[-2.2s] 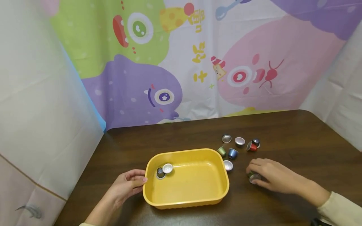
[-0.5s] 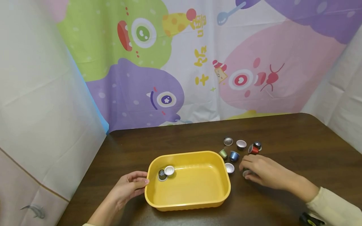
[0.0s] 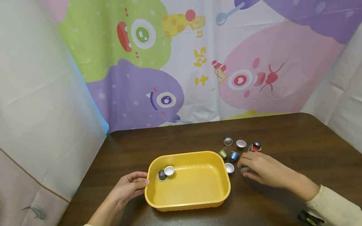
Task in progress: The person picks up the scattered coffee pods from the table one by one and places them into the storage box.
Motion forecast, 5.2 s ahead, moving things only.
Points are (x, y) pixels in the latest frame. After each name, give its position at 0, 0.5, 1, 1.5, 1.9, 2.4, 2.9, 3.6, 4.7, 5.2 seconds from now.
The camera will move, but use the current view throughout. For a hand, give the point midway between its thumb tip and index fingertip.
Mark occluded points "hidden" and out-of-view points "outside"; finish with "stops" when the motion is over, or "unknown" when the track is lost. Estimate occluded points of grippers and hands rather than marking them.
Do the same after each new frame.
green coffee pod: (245, 171) (242, 167) (240, 164) (236, 163) (231, 161) (225, 159) (216, 156) (201, 154) (181, 161) (179, 168)
right hand: (236, 168) (233, 165) (231, 163) (228, 162) (223, 159) (216, 157) (208, 155) (195, 154) (178, 159) (178, 164)

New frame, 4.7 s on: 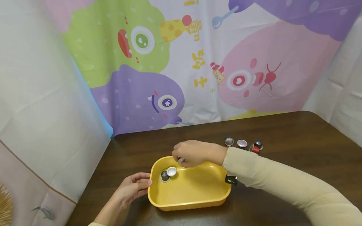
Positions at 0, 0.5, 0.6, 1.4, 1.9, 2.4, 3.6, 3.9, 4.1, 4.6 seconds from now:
green coffee pod: (182, 161) (180, 168) (180, 169) (181, 173) stops
right hand: (179, 159) (179, 164) (179, 165) (177, 168) (177, 170) (178, 168) (200, 155) (208, 155) (212, 155) (221, 159)

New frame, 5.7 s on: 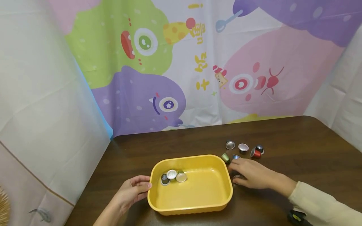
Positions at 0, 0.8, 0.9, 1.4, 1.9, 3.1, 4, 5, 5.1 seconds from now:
black coffee pod with silver lid: (235, 176) (237, 176) (237, 175) (237, 170) (238, 168) (228, 163) (215, 160) (201, 159) (200, 159)
right hand: (226, 174) (230, 174) (230, 172) (230, 167) (232, 164) (221, 161) (210, 158) (197, 157) (195, 157)

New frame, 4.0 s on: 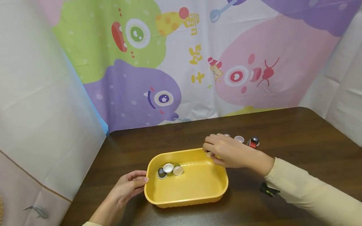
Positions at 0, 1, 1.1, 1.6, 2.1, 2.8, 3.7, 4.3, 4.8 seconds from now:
black coffee pod with silver lid: (210, 154) (197, 153) (195, 152) (185, 156) (178, 164) (164, 177) (163, 182) stops
right hand: (205, 152) (192, 151) (191, 151) (182, 155) (175, 162) (161, 174) (159, 178) (163, 173) (169, 164)

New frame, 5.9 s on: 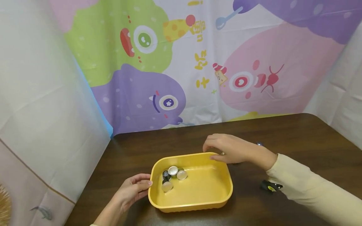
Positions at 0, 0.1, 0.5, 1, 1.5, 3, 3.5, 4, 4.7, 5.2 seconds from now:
blue coffee pod: (237, 158) (237, 158) (237, 158) (237, 158) (237, 157) (239, 157) (238, 158) (237, 156) (235, 153) (231, 149)
right hand: (204, 154) (207, 153) (217, 150) (225, 151) (230, 155) (231, 156) (230, 157) (229, 155) (227, 152) (224, 150)

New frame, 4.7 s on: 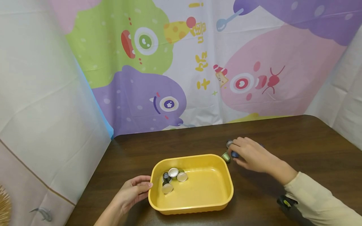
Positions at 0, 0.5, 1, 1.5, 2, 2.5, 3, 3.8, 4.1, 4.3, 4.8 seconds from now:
blue coffee pod: (235, 154) (232, 151) (226, 150) (219, 149) (209, 150) (197, 152) (187, 156) (177, 167) (175, 175) (175, 178) (174, 184)
right hand: (228, 154) (225, 151) (220, 150) (212, 149) (202, 149) (192, 152) (183, 155) (174, 167) (172, 174) (172, 177) (173, 181)

